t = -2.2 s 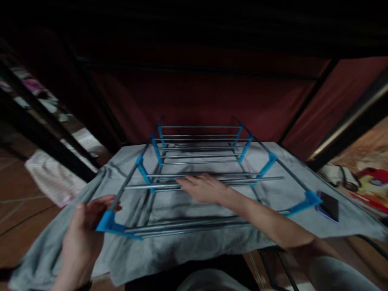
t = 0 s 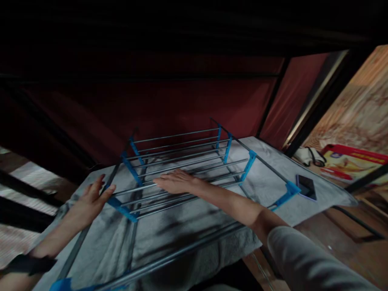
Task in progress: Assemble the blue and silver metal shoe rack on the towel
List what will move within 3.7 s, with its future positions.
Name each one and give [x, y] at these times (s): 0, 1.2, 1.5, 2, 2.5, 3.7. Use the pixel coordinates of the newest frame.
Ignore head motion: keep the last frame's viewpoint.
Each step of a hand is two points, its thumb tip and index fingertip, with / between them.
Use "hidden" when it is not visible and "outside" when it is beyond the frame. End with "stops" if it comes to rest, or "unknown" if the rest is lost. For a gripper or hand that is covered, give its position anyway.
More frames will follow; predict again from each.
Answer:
blue and silver shoe rack: [185, 186] [184, 179] stops
silver metal rod: [191, 175] [183, 174] stops
left hand: [115, 186]/[112, 178] [225, 169]/[226, 162] [229, 165]/[229, 167] stops
right hand: [158, 186]/[156, 185] [253, 149]/[245, 154] [250, 152]/[242, 154] [246, 151]/[239, 154] stops

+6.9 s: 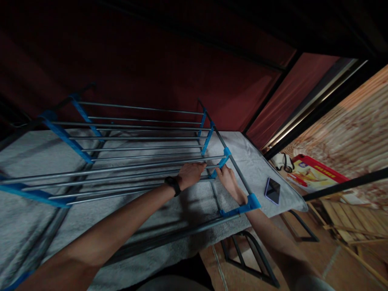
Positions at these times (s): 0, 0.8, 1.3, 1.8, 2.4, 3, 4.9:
left hand: [201, 171]/[206, 169] [198, 185]/[204, 181] [196, 181]/[201, 180] [203, 178]/[206, 178] [215, 177]/[215, 175] stops

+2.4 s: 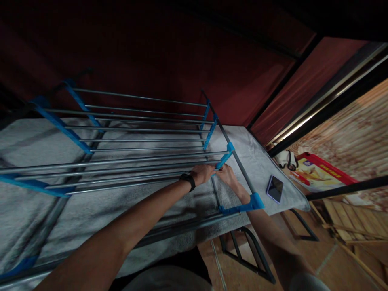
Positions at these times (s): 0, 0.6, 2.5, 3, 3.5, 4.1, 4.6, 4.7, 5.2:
left hand: [216, 173]/[217, 171] [214, 172]/[217, 170] [215, 173]/[216, 172] [209, 174]/[209, 173] unknown

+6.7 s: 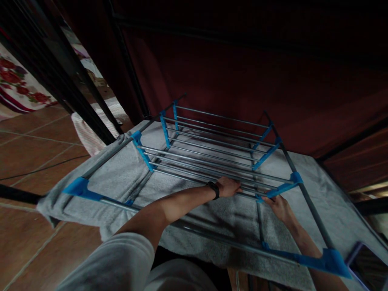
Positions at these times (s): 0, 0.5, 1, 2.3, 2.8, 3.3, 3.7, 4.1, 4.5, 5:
blue and silver shoe rack: [209, 170] [207, 166] hidden [205, 162] stops
left hand: [243, 192]/[237, 191] [243, 191]/[237, 191] [243, 188]/[236, 190] [228, 190]/[231, 191] [225, 195]/[233, 191] [251, 192]/[260, 188] [254, 183]/[255, 182] stops

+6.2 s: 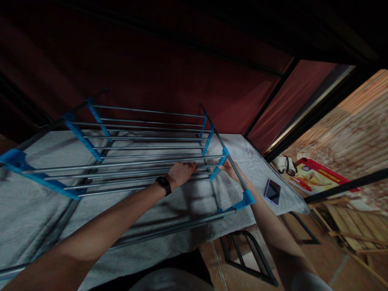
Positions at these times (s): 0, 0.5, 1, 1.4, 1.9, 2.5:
silver metal rod: [147, 171] [147, 171] [146, 170] [149, 170] [154, 172] [156, 172]
left hand: [197, 171]/[193, 170] [197, 171]/[193, 169] [189, 171]/[184, 170] [191, 171]/[187, 170] [187, 173]/[184, 171] [186, 175]/[183, 173]

